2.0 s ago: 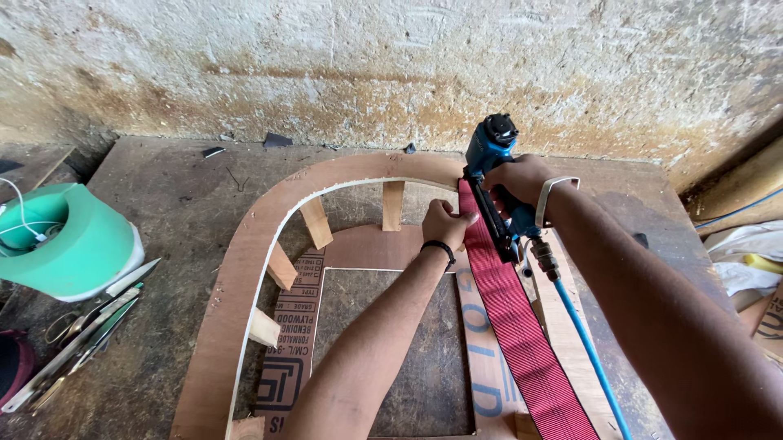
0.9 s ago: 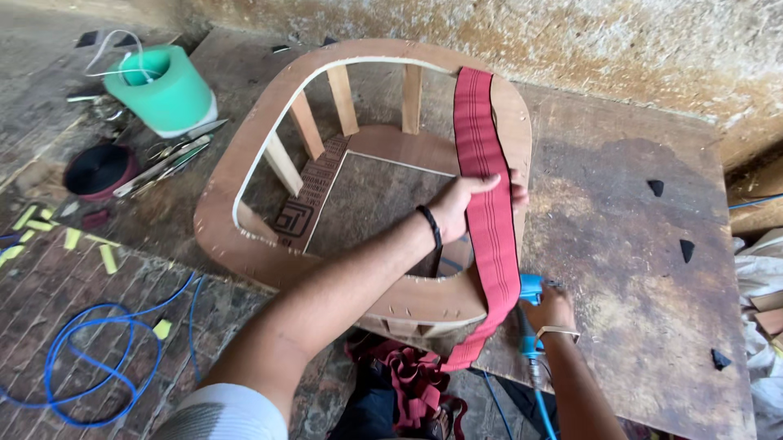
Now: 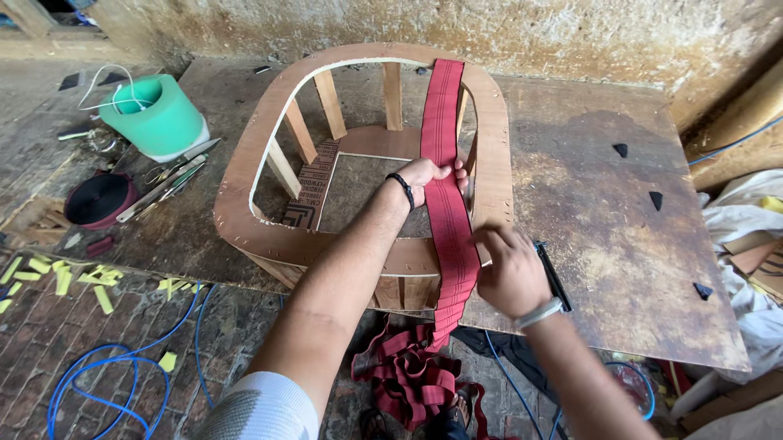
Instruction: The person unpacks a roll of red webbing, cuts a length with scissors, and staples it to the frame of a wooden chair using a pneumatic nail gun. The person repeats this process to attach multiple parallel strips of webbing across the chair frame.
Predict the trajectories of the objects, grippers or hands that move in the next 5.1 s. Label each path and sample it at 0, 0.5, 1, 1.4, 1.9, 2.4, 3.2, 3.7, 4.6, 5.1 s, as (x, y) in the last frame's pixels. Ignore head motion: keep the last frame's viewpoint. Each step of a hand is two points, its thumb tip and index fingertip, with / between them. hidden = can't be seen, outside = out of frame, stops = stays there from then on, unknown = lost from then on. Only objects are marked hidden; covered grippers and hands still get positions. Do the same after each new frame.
blue pneumatic staple gun: (547, 271) (547, 271) (547, 271) (547, 271) (547, 271) (547, 271) (529, 268) (476, 269) (399, 268) (436, 274)
red webbing strip: (445, 177) (446, 172) (430, 168) (409, 174) (415, 170) (427, 172) (433, 171) (413, 166) (385, 172) (395, 175)
left hand: (455, 164)/(463, 164) (454, 155)/(462, 168) (440, 249)/(447, 268) (422, 281)/(430, 302) (420, 285)/(423, 303) (438, 300)/(440, 302) (428, 290)/(427, 298) (432, 285)/(433, 295) (417, 287)/(416, 304) (420, 284)/(421, 302)
right hand: (490, 269)/(471, 238) (485, 277)/(455, 232) (475, 263)/(463, 239) (467, 260)/(449, 229) (463, 269)/(432, 223) (418, 258)/(434, 192) (515, 289)/(546, 276) (475, 302)/(487, 301) (406, 298)/(424, 303) (435, 302)/(454, 306)

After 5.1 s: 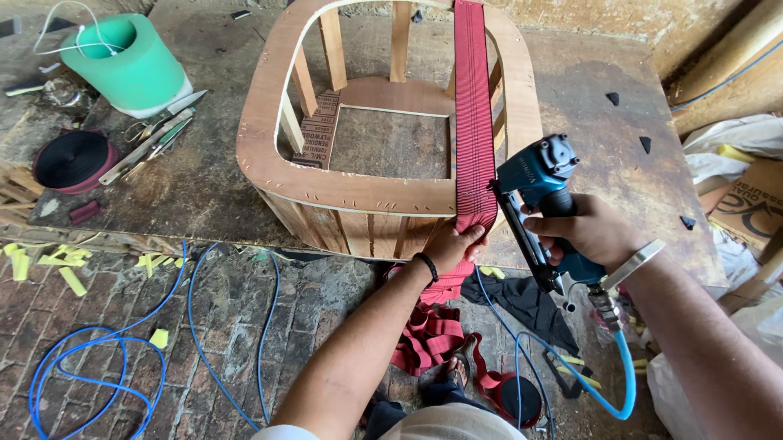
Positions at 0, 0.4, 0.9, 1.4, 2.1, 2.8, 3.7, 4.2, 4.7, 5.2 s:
blue pneumatic staple gun: (544, 198) (518, 198) (513, 114) (512, 116) hidden hidden (518, 110) stops
wooden chair frame: (389, 122) (389, 122) (389, 122) (389, 122) (374, 124) (357, 115) (402, 130) stops
large metal scissors: (161, 142) (161, 142) (161, 142) (161, 142) (161, 142) (178, 160) (449, 182) (615, 221) (535, 214) (525, 218)
left hand: (482, 226)/(483, 243) (488, 223)/(492, 234) (451, 256)/(449, 254) (408, 267)/(411, 264) (179, 208)/(172, 203) (183, 180)/(179, 181) (460, 229)/(465, 228) (487, 245)/(477, 245) (491, 242)/(497, 238) (486, 249)/(490, 244)
right hand: (528, 231)/(542, 234) (515, 231)/(525, 232) (516, 150)/(523, 107) (485, 153)/(497, 110) (241, 201)/(242, 150) (210, 181)/(225, 142) (441, 274)/(438, 263) (619, 261)/(652, 237) (554, 247)/(577, 225) (546, 243)/(556, 222)

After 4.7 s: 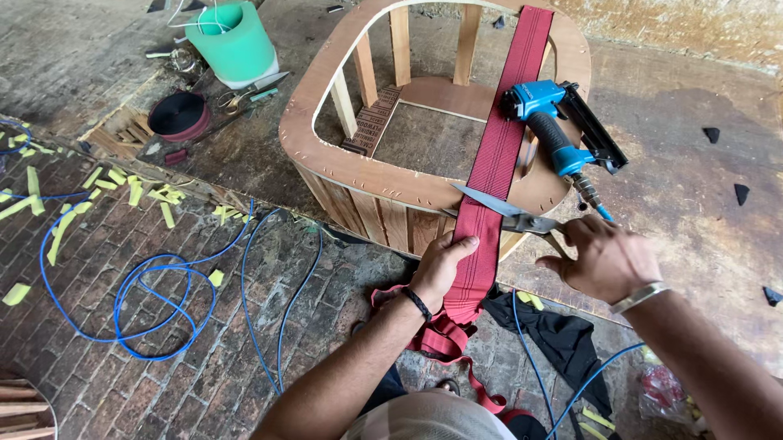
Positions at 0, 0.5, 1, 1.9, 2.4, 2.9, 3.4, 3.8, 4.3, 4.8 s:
red webbing strip: hidden hidden (417, 254) (374, 242) (347, 192) (335, 108) (397, 82) (447, 130) (451, 133) (457, 132)
large metal scissors: (524, 221) (512, 225) (657, 194) (624, 235) stops
left hand: (472, 241)/(483, 240) (468, 248)/(477, 246) (417, 246)/(417, 247) (364, 231)/(368, 235) (340, 244)/(351, 229) (296, 123)/(303, 123) outside (439, 65)/(431, 55) (459, 35)/(459, 33) (474, 15)/(477, 18)
right hand: (540, 262)/(575, 245) (534, 255)/(554, 238) (634, 233)/(645, 248) (520, 184)/(517, 177) (332, 151)/(331, 144) (367, 84)/(376, 51) (446, 7)/outside (492, 17)/(494, 7) (465, 46)/(467, 37) (497, 26)/(513, 21)

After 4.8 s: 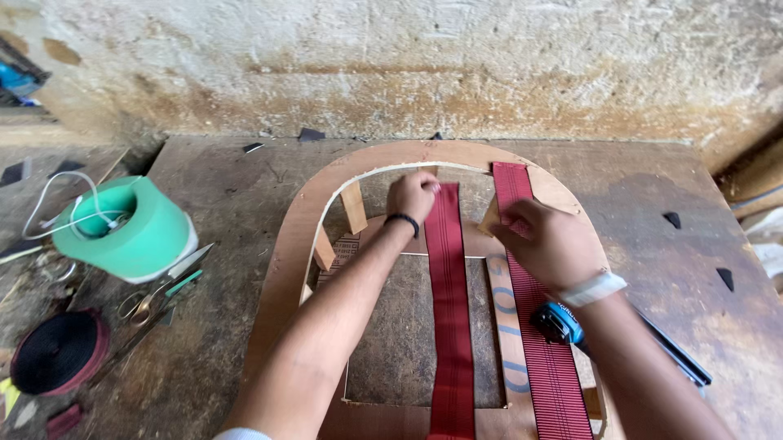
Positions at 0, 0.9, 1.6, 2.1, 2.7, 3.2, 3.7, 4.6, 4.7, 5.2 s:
blue pneumatic staple gun: (575, 328) (506, 151) (485, 142) (478, 139) (540, 196) (530, 289) (439, 366) (490, 154) (483, 144) (473, 135)
red webbing strip: (450, 312) (465, 285) (457, 277) (460, 275) (451, 272) (449, 284) stops
left hand: (434, 183)/(438, 186) (448, 154)/(444, 155) (448, 155)/(438, 151) (452, 164)/(431, 145) (453, 159)/(443, 152) (479, 324)/(464, 261) outside (365, 252)/(353, 221) (362, 265)/(350, 226) (353, 265)/(346, 240)
right hand: (495, 238)/(508, 224) (494, 168)/(500, 174) (474, 150)/(478, 156) (467, 148)/(472, 153) (546, 179)/(529, 185) (534, 300)/(495, 273) (475, 362)/(452, 363) (473, 162)/(482, 170) (467, 149)/(473, 157) (462, 143)/(466, 151)

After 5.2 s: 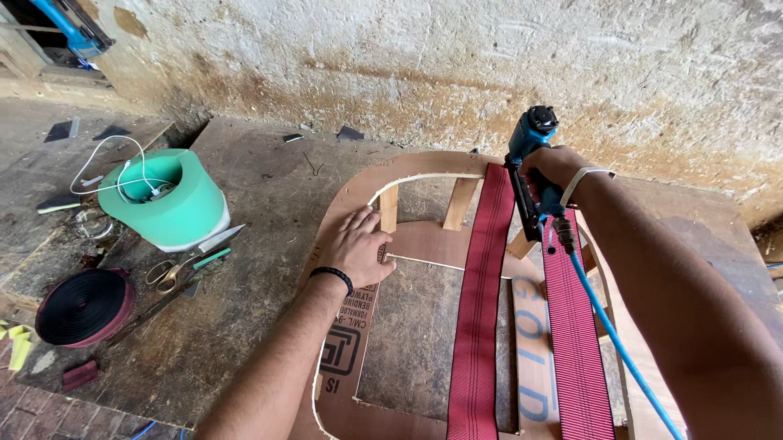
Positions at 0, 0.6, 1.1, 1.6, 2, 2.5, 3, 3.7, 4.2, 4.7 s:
blue pneumatic staple gun: (535, 161) (521, 159) (541, 169) (601, 250) (621, 320) (623, 382) stops
wooden chair frame: (465, 306) (465, 306) (465, 306) (465, 306) (465, 306) (465, 306) (465, 306) (451, 313) (429, 292) (471, 295)
red webbing strip: (478, 299) (478, 299) (478, 299) (478, 299) (478, 338) (504, 368) (505, 355) (499, 408) (459, 350) (497, 307)
left hand: (392, 267)/(387, 241) (389, 265)/(388, 243) (390, 266)/(391, 245) (397, 268)/(396, 248) (499, 317)/(494, 321) (526, 368)/(548, 375) (518, 390)/(534, 413) outside outside outside
right hand: (523, 168)/(525, 176) (513, 164)/(519, 171) (530, 175)/(534, 184) (580, 258)/(581, 228) (575, 359)/(592, 307) outside outside/(545, 412) outside outside/(521, 412) outside/(577, 389)

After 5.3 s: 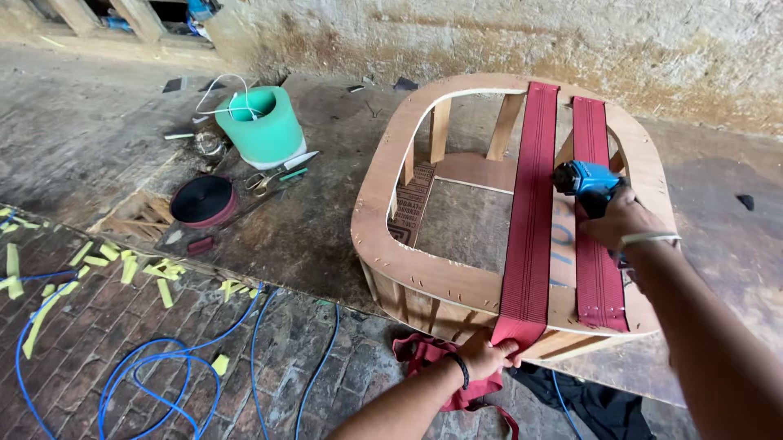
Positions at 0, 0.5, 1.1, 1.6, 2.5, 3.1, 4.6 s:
blue pneumatic staple gun: (592, 189) (613, 334) (580, 326) (588, 318) (647, 232) (614, 229) (614, 229)
red webbing strip: (532, 208) (538, 195) (541, 194) (544, 200) (565, 205) (510, 212) (536, 215)
large metal scissors: (715, 330) (715, 330) (715, 330) (715, 330) (708, 329) (704, 328) (579, 328)
left hand: (516, 346)/(519, 356) (523, 336)/(524, 347) (526, 334)/(527, 348) (530, 338)/(529, 356) (528, 334)/(536, 344) (500, 328)/(497, 320) (513, 357)/(508, 353)
right hand: (575, 226)/(630, 193) (590, 364)/(608, 369) (560, 358)/(572, 362) (571, 348)/(582, 353) (651, 270)/(654, 235) (675, 363)/(698, 353) (617, 356)/(641, 362)

